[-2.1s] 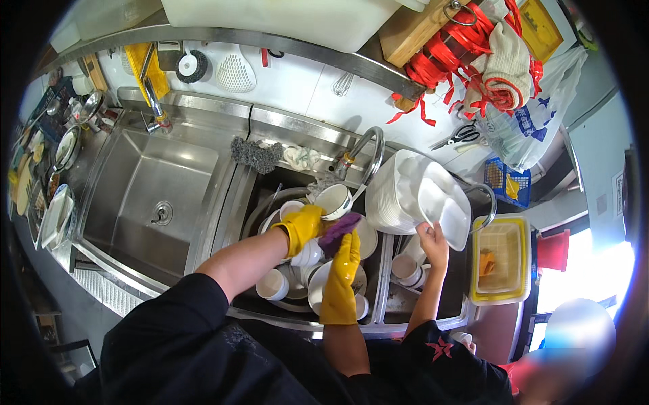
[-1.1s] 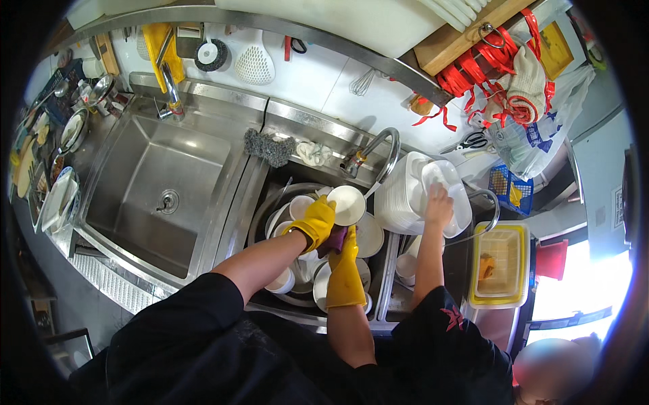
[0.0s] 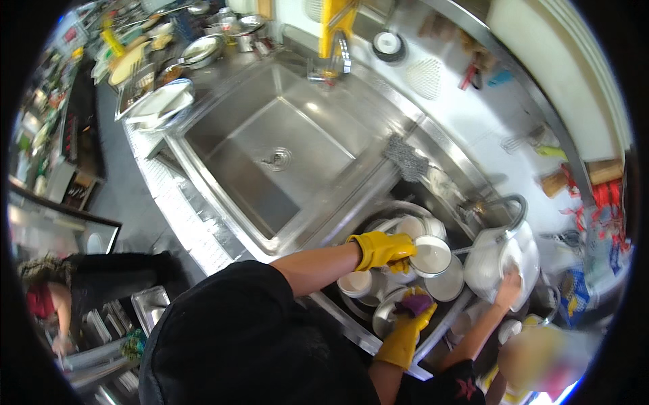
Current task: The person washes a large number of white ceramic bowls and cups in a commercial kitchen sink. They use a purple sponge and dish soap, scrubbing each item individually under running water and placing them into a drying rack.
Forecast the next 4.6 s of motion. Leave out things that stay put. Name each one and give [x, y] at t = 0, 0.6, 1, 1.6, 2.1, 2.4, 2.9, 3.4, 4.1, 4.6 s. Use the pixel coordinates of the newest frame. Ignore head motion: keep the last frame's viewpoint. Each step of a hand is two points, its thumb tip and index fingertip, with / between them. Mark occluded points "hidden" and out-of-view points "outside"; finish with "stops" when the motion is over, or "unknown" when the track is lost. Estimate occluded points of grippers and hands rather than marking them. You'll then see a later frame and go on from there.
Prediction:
purple cleaning cloth: [415, 303] [401, 305] [390, 307] [405, 292] [426, 261] [428, 241] [445, 245] [451, 247] [462, 252] [423, 240]
small white ceramic bowl: [430, 255] [278, 205] [287, 173] stops
small white ceramic bowl: [410, 229] [410, 229] [410, 229] [410, 229] [421, 235] [431, 245] [451, 255] [437, 253] [440, 243] [433, 234]
left hand: [409, 244]/[408, 250] [265, 210]/[261, 204] [336, 195]/[335, 193] [397, 215]/[396, 209] [418, 221]/[413, 215] [440, 230]/[433, 237] [453, 243]/[457, 235] [444, 238]/[439, 246] [417, 262]/[420, 259] [417, 238]/[417, 245]
right hand: [430, 301]/[419, 290] [421, 300]/[407, 289] [409, 306]/[397, 293] [422, 293]/[413, 280] [424, 265]/[430, 264] [427, 243]/[432, 242] [447, 239]/[448, 234] [434, 247]/[437, 241] [459, 254]/[469, 252] [431, 230]/[421, 225]

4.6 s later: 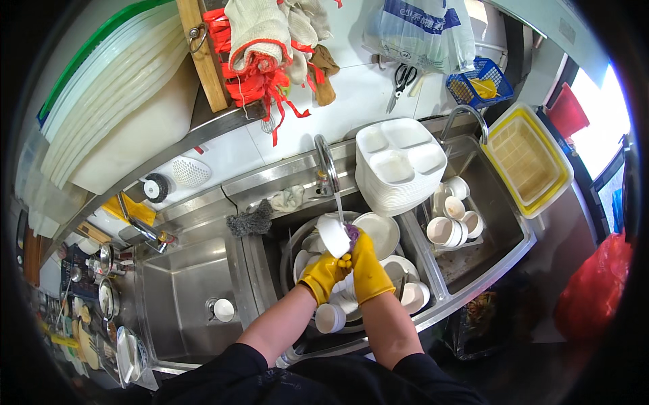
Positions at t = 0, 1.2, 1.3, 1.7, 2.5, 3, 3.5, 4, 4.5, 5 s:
purple cleaning cloth: [351, 235] [376, 241] [359, 232] [360, 272] [391, 272] [384, 273] [377, 230] [350, 243] [360, 238] [349, 237]
small white ceramic bowl: [334, 235] [345, 234] [343, 238] [319, 234] hidden hidden hidden hidden hidden hidden
small white ceramic bowl: hidden hidden hidden hidden [344, 224] [350, 228] [333, 228] [351, 246] [357, 237] [350, 244]
left hand: [339, 244]/[344, 248] [341, 230]/[349, 228] [344, 227]/[351, 224] [340, 232]/[333, 210] [243, 279]/[242, 275] [346, 222]/[353, 216] [325, 220]/[322, 213] [352, 234]/[354, 227] [359, 229]/[354, 223] [355, 223]/[356, 228]
right hand: [346, 224]/[338, 229] [375, 239]/[376, 234] [363, 235]/[359, 225] [356, 267]/[355, 261] [389, 267]/[389, 264] [386, 268]/[385, 268] [377, 237]/[380, 234] [351, 242]/[350, 232] [357, 226]/[350, 225] [352, 235]/[353, 230]

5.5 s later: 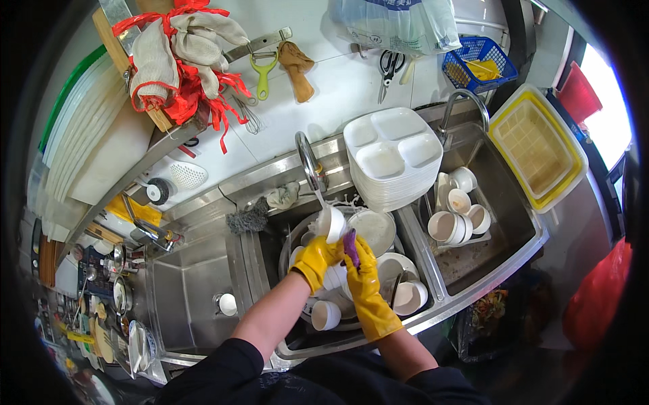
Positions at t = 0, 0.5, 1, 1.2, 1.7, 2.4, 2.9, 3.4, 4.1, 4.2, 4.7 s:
purple cleaning cloth: [351, 246] [346, 240] [341, 235] [349, 214] [339, 260] [346, 271] [361, 282] [341, 282] [332, 285] [346, 288] [385, 268]
small white ceramic bowl: [331, 224] [340, 229] [323, 220] [335, 240] [322, 235] [273, 249] [253, 330] [243, 329] [243, 329] [243, 329] hidden
small white ceramic bowl: [308, 277] [308, 277] [308, 277] [308, 277] [308, 277] [308, 277] [308, 277] [319, 269] [221, 302] [235, 304] [236, 305]
left hand: [340, 242]/[344, 240] [342, 238]/[347, 245] [318, 230]/[313, 224] [332, 242]/[335, 237] [311, 231]/[306, 228] [287, 250]/[279, 231] [244, 331]/[244, 330] [315, 275]/[323, 275] [221, 304]/[222, 303] [230, 307]/[231, 307] [255, 279]/[254, 273]
right hand: [346, 256]/[349, 241] [358, 213]/[350, 214] [343, 229]/[339, 229] [347, 217]/[343, 219] [345, 247]/[343, 248] [341, 271]/[341, 266] [354, 279]/[357, 275] [335, 268]/[334, 263] [334, 282]/[324, 277] [347, 285]/[339, 278] [386, 262]/[388, 254]

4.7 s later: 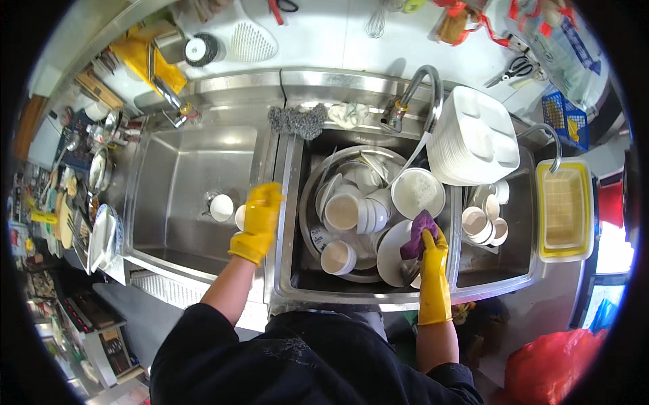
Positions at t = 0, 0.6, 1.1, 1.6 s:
purple cleaning cloth: [419, 235] [409, 198] [405, 137] [376, 171]
white ceramic plate: [329, 193] [341, 164] [381, 165] [385, 166]
left hand: [277, 193]/[276, 185] [327, 156]/[322, 150] [375, 157]/[374, 160] [365, 152]/[363, 164]
right hand: [424, 230]/[425, 222] [413, 195]/[413, 185] [398, 154]/[402, 145] [373, 177]/[375, 166]

